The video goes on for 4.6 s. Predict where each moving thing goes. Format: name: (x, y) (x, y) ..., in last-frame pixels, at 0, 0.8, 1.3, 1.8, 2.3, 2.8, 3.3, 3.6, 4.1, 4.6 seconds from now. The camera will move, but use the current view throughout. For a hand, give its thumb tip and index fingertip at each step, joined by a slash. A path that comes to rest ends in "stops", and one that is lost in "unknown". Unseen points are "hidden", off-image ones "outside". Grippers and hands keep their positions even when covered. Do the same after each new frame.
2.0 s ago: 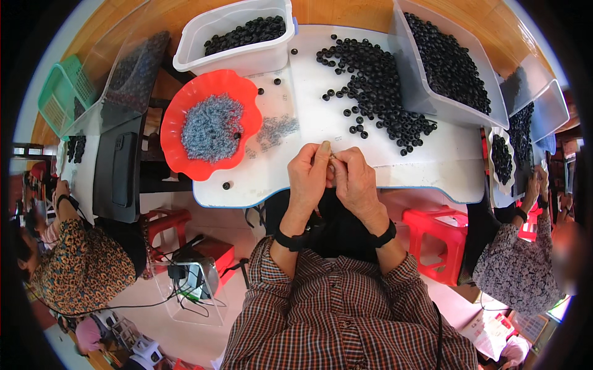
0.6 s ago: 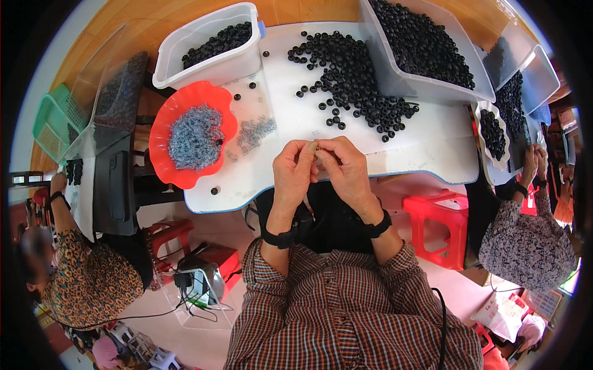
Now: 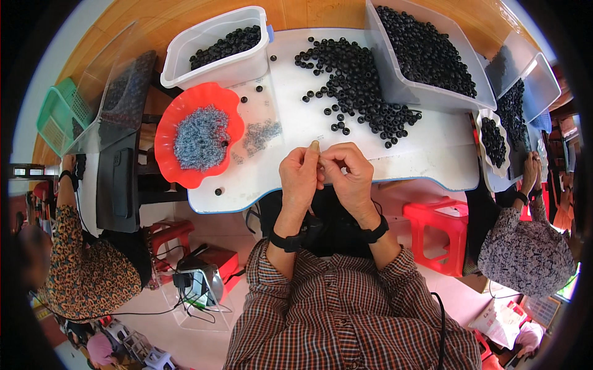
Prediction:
round black plastic bead: (335, 128) (335, 128) (335, 128) (335, 128) (334, 127) (329, 126) (314, 157) (312, 163) (313, 170) (313, 175)
left hand: (315, 144)/(321, 158) (321, 153)/(323, 148) (312, 149)/(315, 153) (312, 125)/(306, 122) (336, 134)/(332, 122) (333, 129)/(328, 121) (305, 155)/(315, 149) (305, 161)/(315, 153) (305, 166)/(313, 160) (307, 171)/(315, 166)
right hand: (325, 158)/(328, 154) (335, 152)/(331, 148) (330, 156)/(333, 150) (339, 153)/(340, 147) (346, 150)/(347, 146) (348, 149)/(348, 146) (339, 159)/(340, 155) (329, 167)/(329, 162) (325, 172)/(323, 167) (323, 176)/(324, 172)

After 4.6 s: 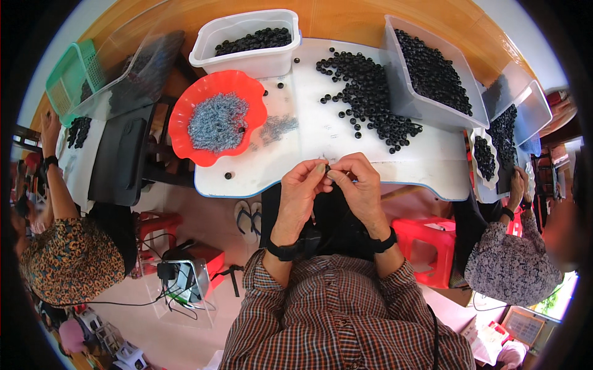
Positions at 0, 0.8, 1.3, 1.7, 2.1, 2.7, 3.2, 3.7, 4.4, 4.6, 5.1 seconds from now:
small black plastic insert: hidden hidden hidden hidden hidden hidden hidden (355, 128) (344, 148) (338, 160) (338, 161)
right hand: (335, 171)/(336, 168) (343, 163)/(344, 160) (359, 140)/(368, 130) (346, 122)/(357, 110) (370, 121)/(373, 114) (368, 124)/(364, 117) (363, 122)/(362, 117) (361, 129)/(363, 129) (350, 151)/(353, 147) (344, 165)/(346, 160) (343, 163)/(341, 157)

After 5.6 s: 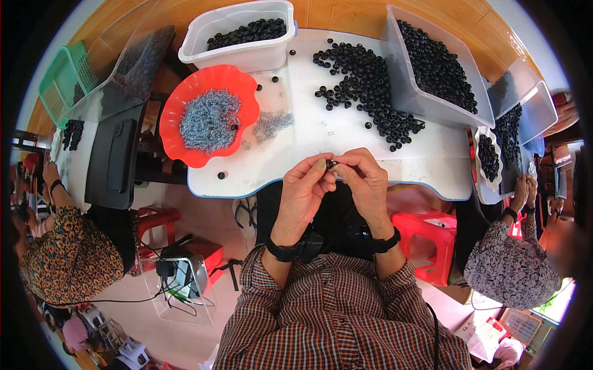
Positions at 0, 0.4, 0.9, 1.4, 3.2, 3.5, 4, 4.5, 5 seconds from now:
round black plastic bead: (329, 164) (330, 165) (329, 165) (329, 165) hidden (322, 171) (312, 147) hidden hidden
left hand: (319, 162)/(330, 155) (321, 163)/(331, 156) (320, 164)/(330, 155) (320, 163)/(330, 155) (330, 177)/(329, 168) (315, 168)/(324, 160) (303, 143)/(313, 136) (248, 28)/(258, 31) (349, 110)/(345, 103)
right hand: (339, 167)/(338, 161) (339, 167)/(338, 160) (339, 167)/(339, 161) (339, 167)/(339, 161) (335, 181)/(334, 174) (339, 173)/(341, 167) (343, 165)/(345, 159) (344, 159)/(344, 155) (342, 159)/(343, 155)

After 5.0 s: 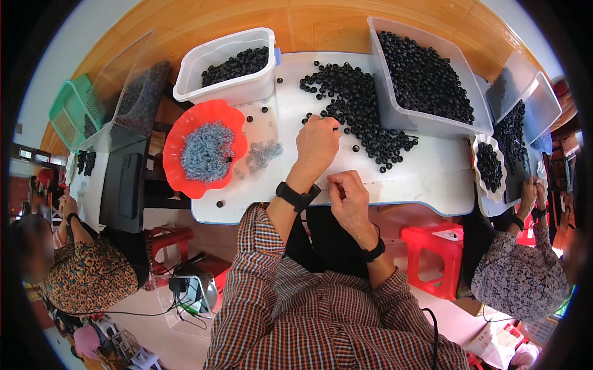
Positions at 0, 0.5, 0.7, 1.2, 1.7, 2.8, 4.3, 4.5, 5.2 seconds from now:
round black plastic bead: hidden hidden hidden hidden (330, 184) hidden (332, 167) stops
left hand: (338, 134)/(334, 126) (339, 137)/(334, 133) (342, 145)/(341, 145) (330, 180)/(331, 180) (325, 186)/(326, 181) (323, 192)/(323, 197) (305, 183)/(315, 181) (309, 183)/(318, 182) (323, 181)/(327, 191)
right hand: (333, 184)/(333, 180) (335, 184)/(335, 180) (337, 183)/(339, 177) (334, 188)/(335, 175) (334, 190)/(333, 179) (331, 199)/(329, 190) (336, 172)/(337, 164) (338, 176)/(339, 166) (331, 192)/(330, 186)

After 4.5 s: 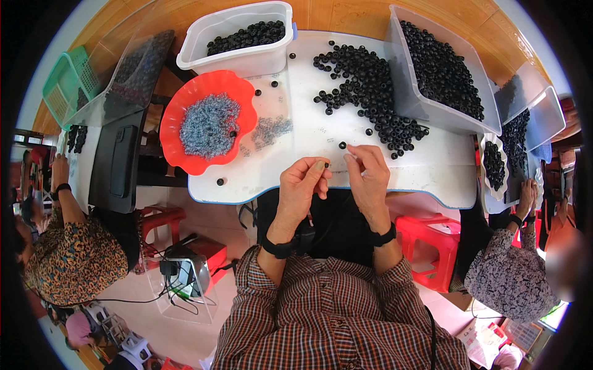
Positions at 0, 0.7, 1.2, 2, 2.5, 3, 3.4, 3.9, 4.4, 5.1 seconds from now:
round black plastic bead: (342, 145) (342, 145) (342, 145) (342, 145) (342, 145) (342, 145) (342, 145) (342, 145) (342, 145) (336, 156)
left hand: (320, 162)/(328, 162) (335, 161)/(337, 172) (338, 157)/(339, 165) (327, 142)/(326, 138) (329, 143)/(324, 139) (329, 145)/(325, 139) (330, 147)/(325, 141) (333, 151)/(329, 148) (339, 152)/(336, 144) (329, 156)/(337, 148)
right hand: (349, 158)/(351, 148) (342, 173)/(342, 167) (343, 169)/(345, 164) (355, 160)/(357, 154) (352, 159)/(353, 154) (347, 162)/(348, 155) (346, 162)/(347, 154) (346, 162)/(346, 153) (354, 167)/(355, 163) (356, 168)/(357, 163)

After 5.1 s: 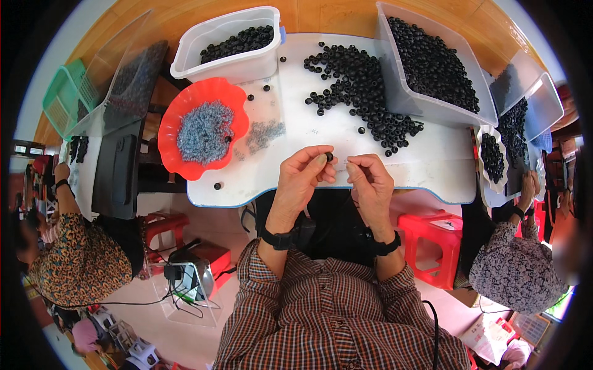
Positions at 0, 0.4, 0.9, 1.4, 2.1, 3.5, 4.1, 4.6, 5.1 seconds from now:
round black plastic bead: (329, 156) (325, 164) (322, 165) (320, 167) (320, 169) (322, 175) (317, 173) (319, 174) (327, 177)
small silver metal springs: (346, 165) (337, 175) (336, 173) (334, 175) (332, 177) (326, 171) hidden hidden hidden
left hand: (322, 156)/(330, 148) (316, 165)/(326, 155) (312, 167)/(322, 153) (309, 167)/(318, 158) (310, 171)/(317, 158) (313, 174)/(321, 167) (306, 172)/(317, 166) (308, 172)/(318, 166) (316, 175)/(327, 166)
right hand: (350, 167)/(350, 162) (342, 172)/(342, 167) (339, 173)/(339, 168) (338, 173)/(339, 168) (336, 175)/(337, 170) (329, 179)/(330, 171) (335, 177)/(334, 160) stops

